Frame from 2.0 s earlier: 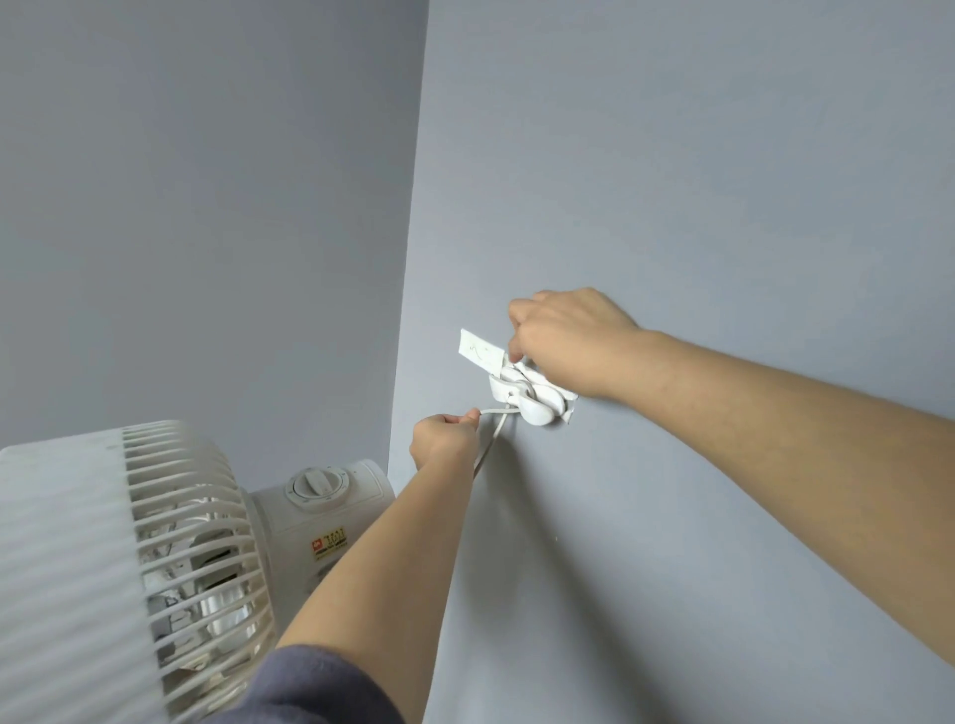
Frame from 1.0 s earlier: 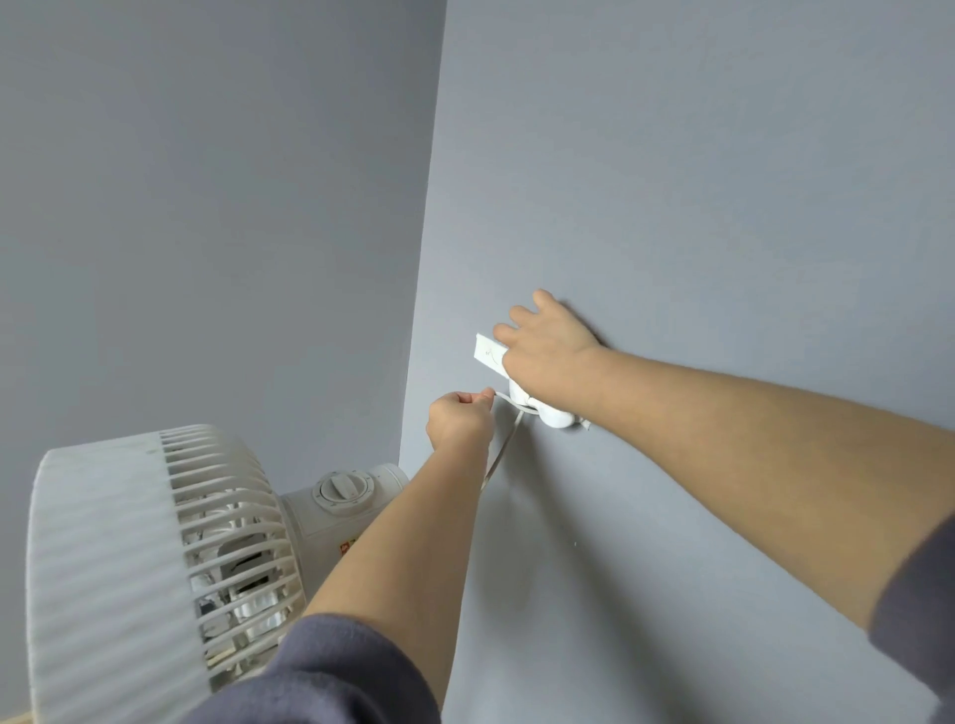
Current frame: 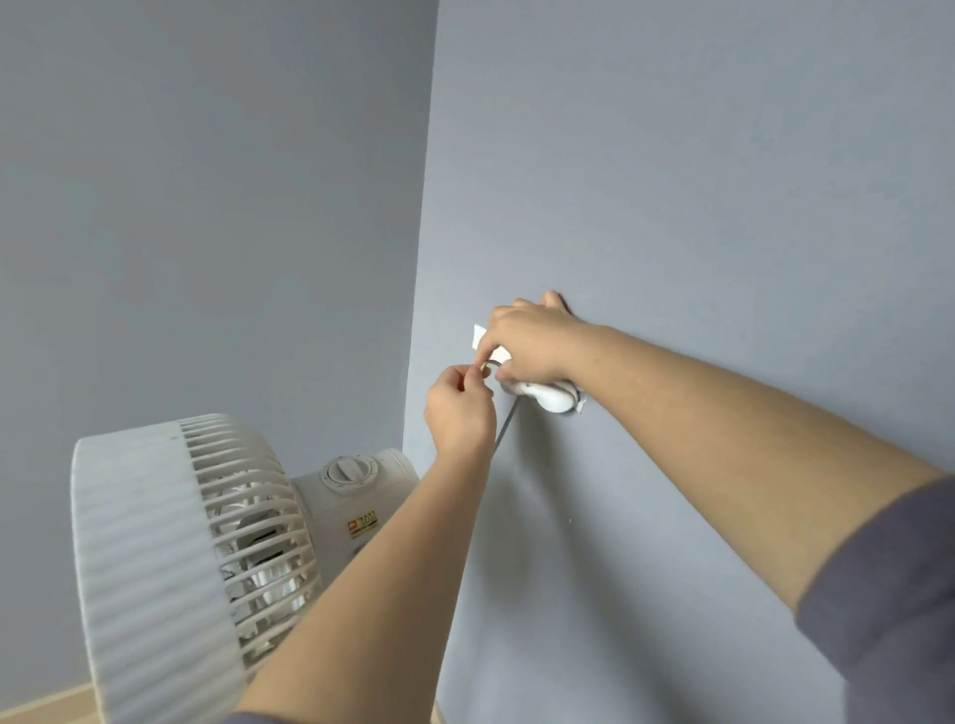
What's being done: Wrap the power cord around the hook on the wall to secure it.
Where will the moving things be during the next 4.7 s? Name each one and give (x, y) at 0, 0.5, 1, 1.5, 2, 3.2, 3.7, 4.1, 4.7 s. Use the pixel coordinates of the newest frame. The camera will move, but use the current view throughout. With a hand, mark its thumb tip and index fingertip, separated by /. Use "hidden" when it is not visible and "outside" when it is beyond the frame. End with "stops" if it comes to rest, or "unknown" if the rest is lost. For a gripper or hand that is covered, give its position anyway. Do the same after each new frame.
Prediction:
white power cord with plug: (495, 366) (560, 375) (579, 400) (554, 428) (517, 417) (505, 363) (487, 387) (549, 386) (577, 410)
left hand: (468, 370)/(489, 371) (542, 423)/(551, 444) (566, 449)/(559, 462) (526, 485)/(530, 486) (471, 427)/(472, 465) (472, 352)/(493, 358) (472, 407)/(495, 409) (531, 412)/(542, 426) (581, 447)/(576, 463)
right hand: (499, 370)/(475, 368) (560, 345)/(537, 359) (557, 376)/(543, 371) (553, 379)/(538, 374) (552, 375)/(523, 364) (548, 380)/(526, 375) (526, 372)/(477, 373) (547, 345)/(535, 363) (556, 363)/(545, 373)

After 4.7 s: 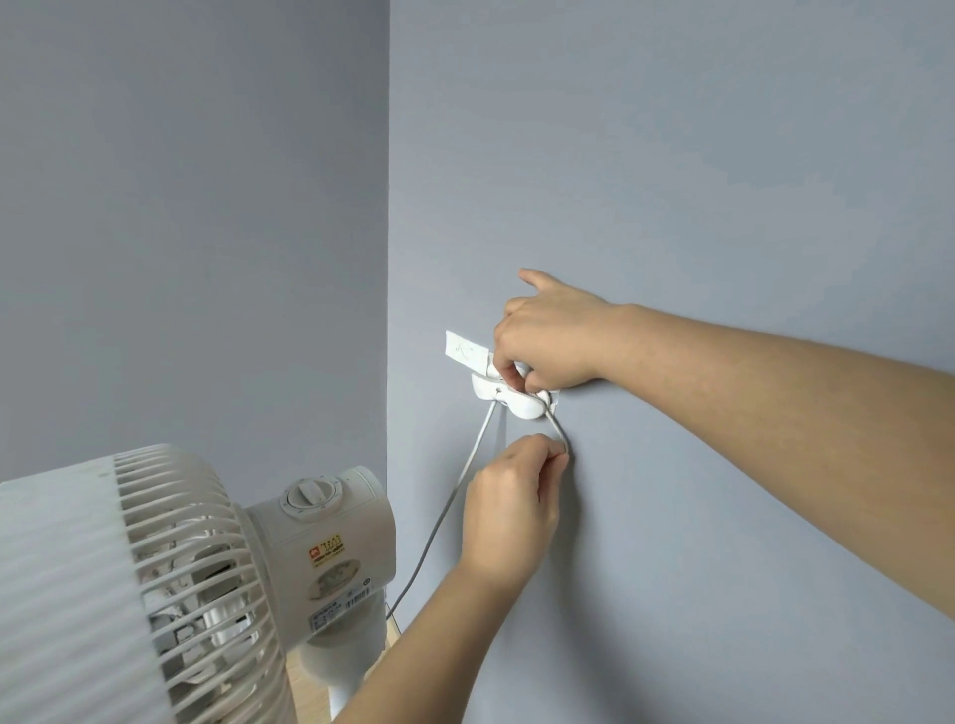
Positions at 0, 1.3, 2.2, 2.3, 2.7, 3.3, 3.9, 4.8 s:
white power cord with plug: (549, 413) (472, 367) (458, 374) (458, 373) (486, 389) (543, 398) (497, 424) (483, 370)
left hand: (554, 452)/(551, 469) (453, 355)/(465, 362) (442, 421)/(463, 417) (446, 426)/(465, 420) (470, 417)/(486, 416) (552, 449)/(562, 470) (449, 456)/(465, 479) (473, 357)/(471, 373)
right hand: (526, 366)/(515, 377) (516, 397)/(499, 390) (515, 396)/(482, 383) (515, 401)/(483, 387) (509, 356)/(469, 374) (544, 350)/(518, 380) (511, 398)/(513, 376) (520, 393)/(516, 382)

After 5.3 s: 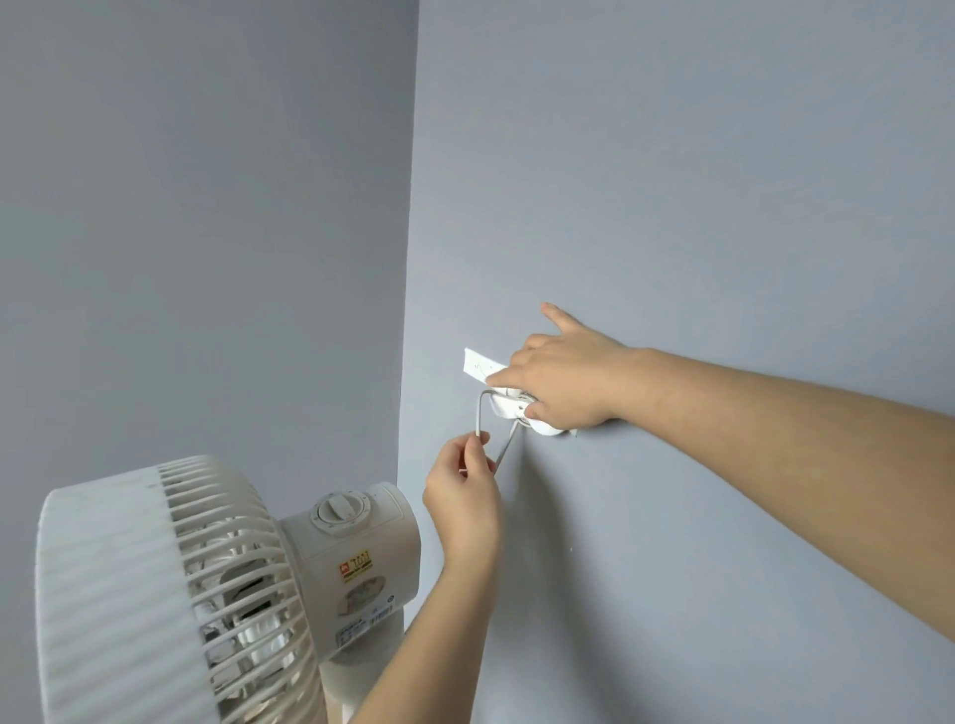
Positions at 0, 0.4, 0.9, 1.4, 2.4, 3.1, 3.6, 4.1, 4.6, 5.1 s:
white power cord with plug: (482, 396) (524, 409) (564, 415) (569, 444) (507, 430) (499, 392) (491, 408) (529, 404) (562, 414) (553, 412)
left hand: (468, 441)/(490, 436) (505, 458)/(527, 464) (577, 459)/(584, 481) (564, 527)/(566, 520) (466, 426)/(473, 439) (473, 399)/(497, 399) (479, 438)/(502, 446) (506, 447)/(526, 464) (573, 461)/(573, 485) (530, 467)/(527, 484)
right hand: (522, 402)/(495, 388) (537, 375)/(512, 397) (554, 372)/(533, 397) (551, 387)/(539, 401) (541, 413)/(538, 401) (543, 412)/(525, 411) (545, 401)/(486, 396) (544, 369)/(519, 391) (563, 368)/(527, 394) (556, 374)/(522, 397)

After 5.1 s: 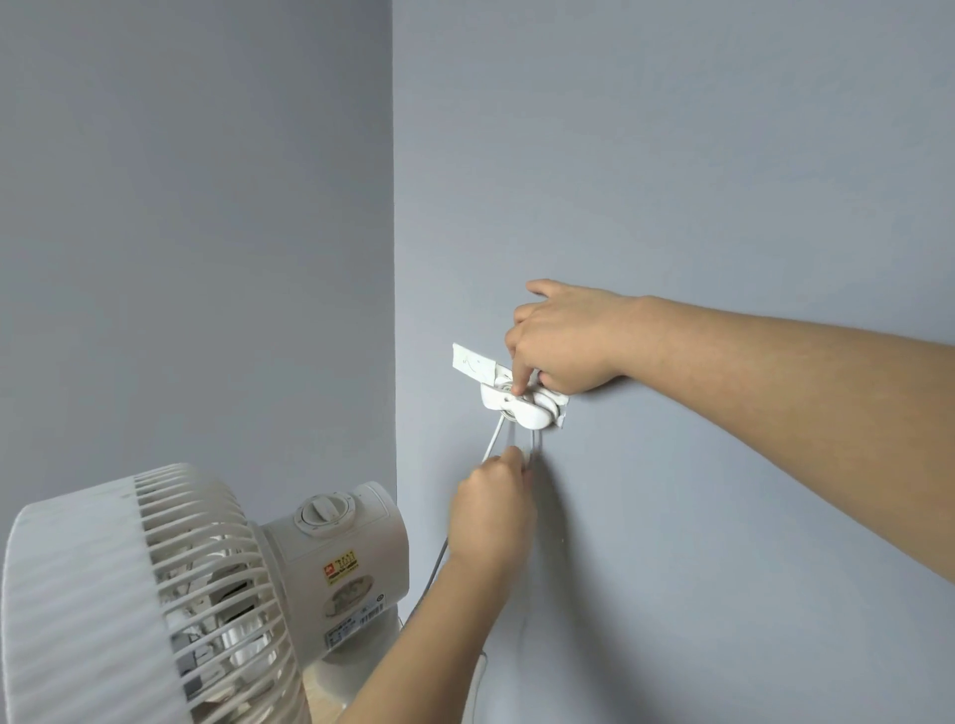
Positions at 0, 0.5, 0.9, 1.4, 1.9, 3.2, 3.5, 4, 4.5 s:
white power cord with plug: (539, 403) (518, 391) (504, 424) (515, 392) (502, 427) (472, 386) (456, 395) (499, 390) (531, 398)
left hand: (518, 459)/(515, 477) (477, 448)/(473, 478) (469, 424)/(469, 451) (468, 418)/(467, 445) (463, 418)/(460, 452) (447, 386)/(464, 391) (441, 435)/(462, 436) (476, 427)/(493, 435) (536, 436)/(545, 454)
right hand: (539, 365)/(507, 389) (533, 391)/(508, 378) (545, 401)/(507, 375) (540, 390)/(493, 379) (513, 393)/(522, 403) (525, 397)/(512, 403) (511, 370)/(451, 386) (511, 363)/(504, 373) (521, 369)/(525, 382)

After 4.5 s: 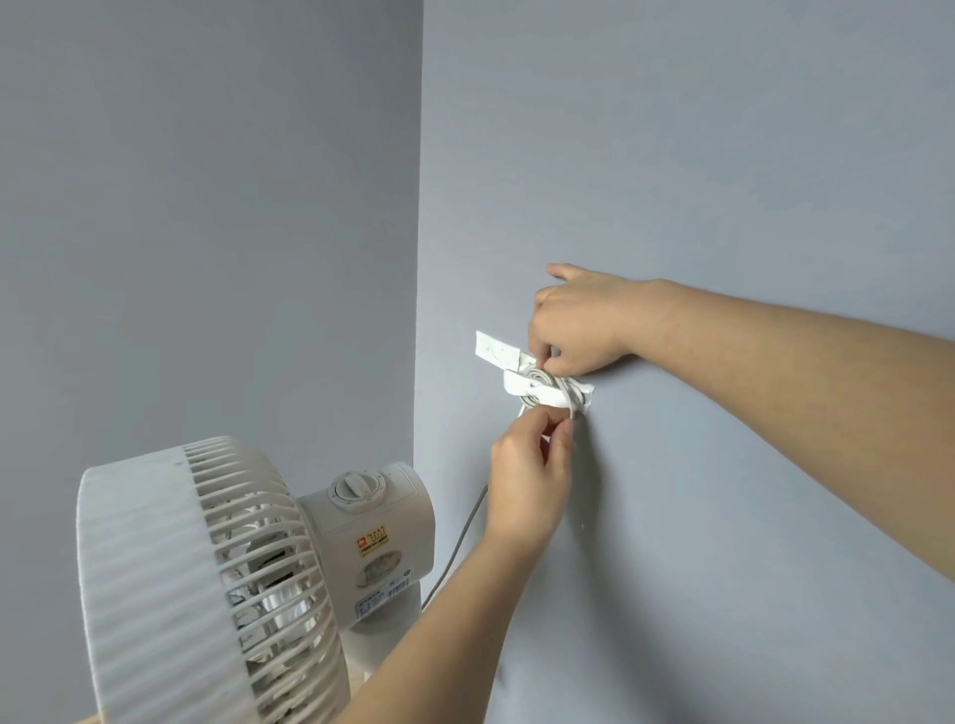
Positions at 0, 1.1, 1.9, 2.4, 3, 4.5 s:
white power cord with plug: (558, 384) (532, 420) (531, 408) (500, 397) (545, 379) (546, 381)
left hand: (563, 421)/(572, 439) (497, 441)/(498, 465) (489, 367)/(497, 386) (490, 426)/(517, 426) (548, 425)/(576, 423) (521, 479)/(543, 478)
right hand: (549, 356)/(552, 368) (543, 393)/(540, 386) (555, 391)/(532, 393) (537, 373)/(489, 383) (550, 343)/(512, 367) (556, 377)/(538, 380)

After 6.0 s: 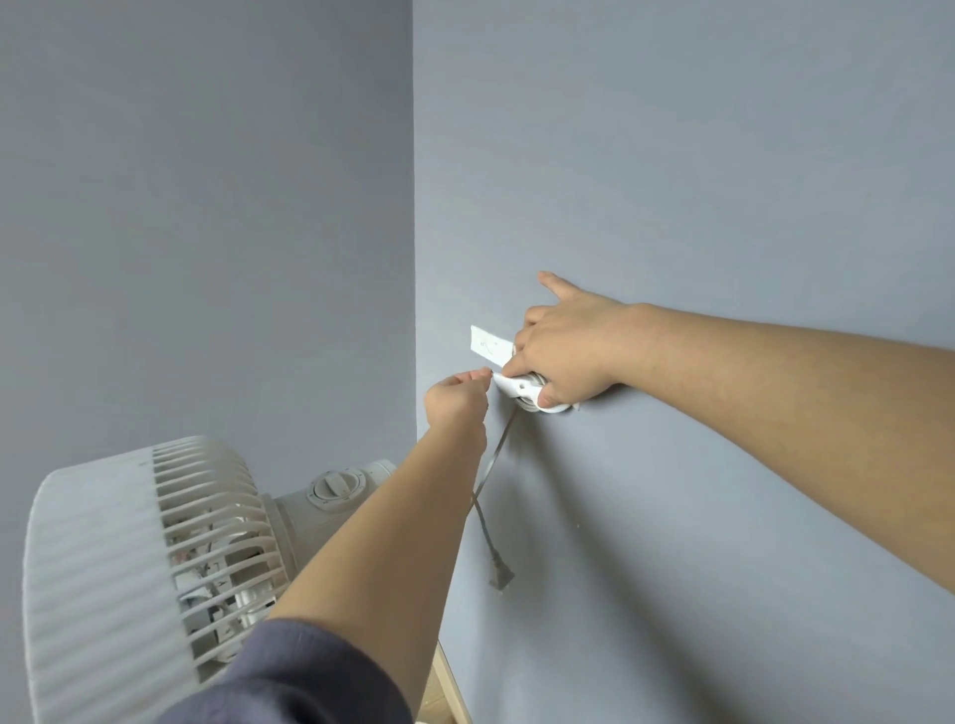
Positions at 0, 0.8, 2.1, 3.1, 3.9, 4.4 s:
white power cord with plug: (525, 402) (496, 382) (533, 377) stops
left hand: (488, 372)/(488, 372) (477, 414)/(496, 417) (552, 468)/(560, 482) (477, 458)/(484, 487) (501, 370)/(495, 389) (480, 376)/(502, 367)
right hand: (536, 390)/(516, 385) (505, 365)/(488, 375) (542, 373)/(520, 360) (533, 400)/(513, 366) (536, 400)/(535, 379) (531, 405)/(515, 367)

